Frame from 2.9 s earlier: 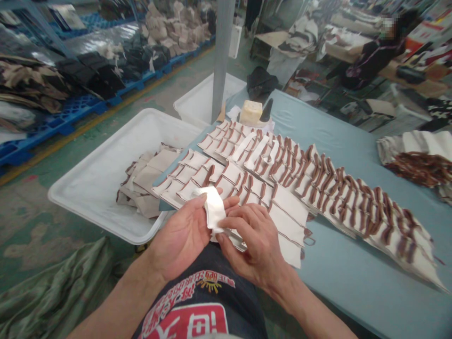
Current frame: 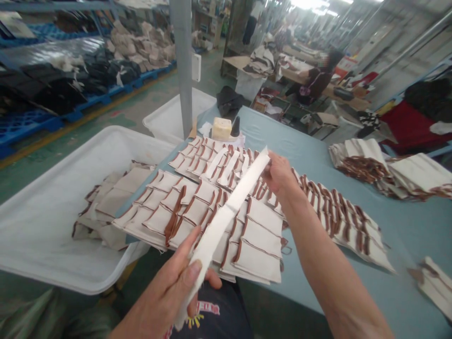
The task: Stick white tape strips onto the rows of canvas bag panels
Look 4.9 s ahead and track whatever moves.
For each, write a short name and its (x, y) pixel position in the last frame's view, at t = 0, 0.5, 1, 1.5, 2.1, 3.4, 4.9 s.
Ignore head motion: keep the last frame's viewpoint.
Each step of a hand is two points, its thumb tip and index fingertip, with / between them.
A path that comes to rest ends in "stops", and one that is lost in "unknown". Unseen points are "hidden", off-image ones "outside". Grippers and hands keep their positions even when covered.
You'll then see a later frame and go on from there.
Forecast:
bundle of white tape strips: (198, 268) (201, 243) (204, 216) (189, 223) (123, 258) (155, 280) (135, 309)
white tape strip: hidden hidden hidden hidden (179, 227) (172, 221) (172, 221)
white tape strip: (244, 186) (253, 174) (244, 183) (206, 227) (229, 188) (224, 139) (165, 323)
right hand: (261, 147)/(269, 159) (268, 148)/(265, 154) (250, 173)/(249, 189) (205, 231)/(209, 242) (247, 166)/(247, 177) (229, 131)/(233, 139) outside/(184, 324)

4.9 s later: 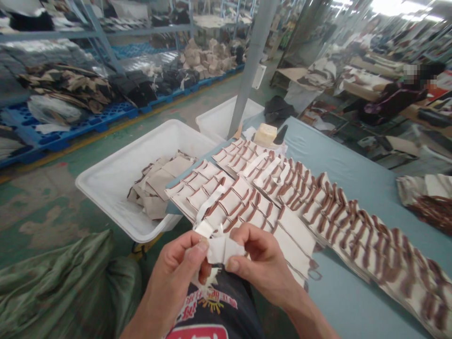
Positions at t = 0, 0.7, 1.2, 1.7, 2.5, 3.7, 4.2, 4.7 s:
bundle of white tape strips: (203, 235) (198, 245) (199, 232) (203, 231) (202, 239) hidden (174, 234) (230, 236)
white tape strip: (226, 250) (257, 175) (255, 172) (250, 171) (259, 165) (258, 152) (254, 161) (250, 178)
left hand: (207, 242)/(204, 269) (205, 234)/(204, 247) (209, 226)/(209, 237) (210, 225)/(211, 235) (211, 229)/(207, 237) unknown
right hand: (223, 260)/(239, 257) (270, 162)/(279, 167) (269, 156)/(273, 157) (265, 154)/(264, 155) (265, 172)/(268, 175) (266, 138)/(271, 145) (259, 153)/(264, 158) (252, 195)/(253, 200)

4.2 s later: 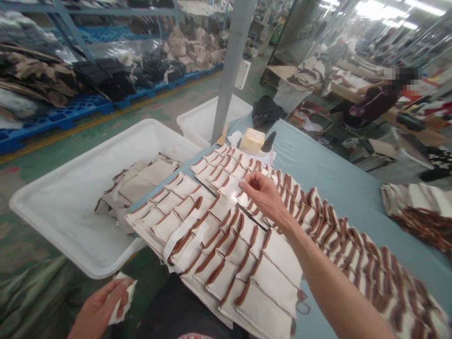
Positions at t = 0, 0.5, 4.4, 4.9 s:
bundle of white tape strips: (122, 295) (191, 316) hidden hidden
white tape strip: (232, 191) (227, 211) (264, 204) (287, 196)
left hand: (134, 277)/(130, 292) (201, 276)/(206, 283) unknown
right hand: (238, 182)/(246, 186) (229, 238)/(229, 245) (268, 201)/(263, 214) (293, 188)/(288, 202)

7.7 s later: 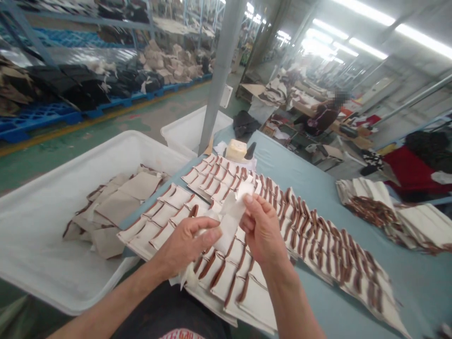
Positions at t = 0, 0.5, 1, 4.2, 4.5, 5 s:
bundle of white tape strips: (198, 252) (207, 254) (212, 248) hidden hidden hidden
white tape strip: (232, 215) (254, 212) (253, 219) (232, 170) (226, 173) (222, 180)
left hand: (224, 231)/(223, 238) (230, 253)/(236, 249) (233, 246)/(234, 260) unknown
right hand: (245, 194)/(247, 207) (273, 206)/(270, 221) (277, 222)/(275, 234) (235, 179)/(235, 180) (228, 183)/(229, 183) (219, 181)/(214, 184)

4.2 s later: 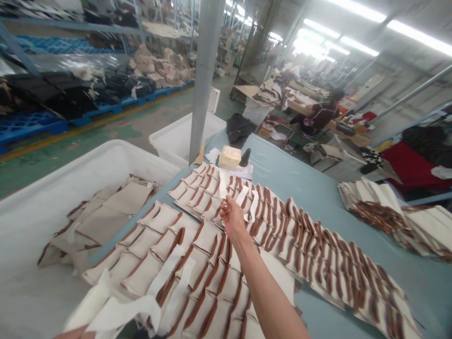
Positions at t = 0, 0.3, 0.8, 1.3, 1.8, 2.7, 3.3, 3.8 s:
white tape strip: (224, 184) (218, 187) (214, 193) stops
white tape strip: hidden hidden hidden (112, 337) outside outside outside outside
right hand: (227, 196)/(227, 197) (219, 202)/(220, 202) (208, 200)/(202, 203) (164, 310)/(152, 302) outside/(155, 330) outside outside outside

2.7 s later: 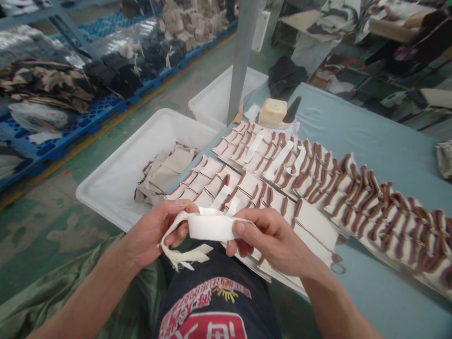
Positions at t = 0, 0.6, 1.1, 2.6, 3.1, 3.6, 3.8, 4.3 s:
bundle of white tape strips: (178, 250) (197, 220) (201, 211) (159, 243) (176, 228) (191, 215) (181, 209) (147, 222)
white tape strip: (211, 227) (222, 225) (222, 226) (209, 209) (239, 166) (200, 188) (195, 175) (186, 178)
left hand: (191, 204)/(194, 217) (214, 239)/(213, 236) (207, 230)/(209, 237) (170, 199)/(162, 214) unknown
right hand: (230, 224)/(231, 254) (221, 220)/(230, 238) (217, 221)/(222, 245) (253, 216)/(254, 233) (291, 134)/(299, 158) (245, 135)/(248, 148) (219, 157)/(211, 159) (208, 185)/(203, 195)

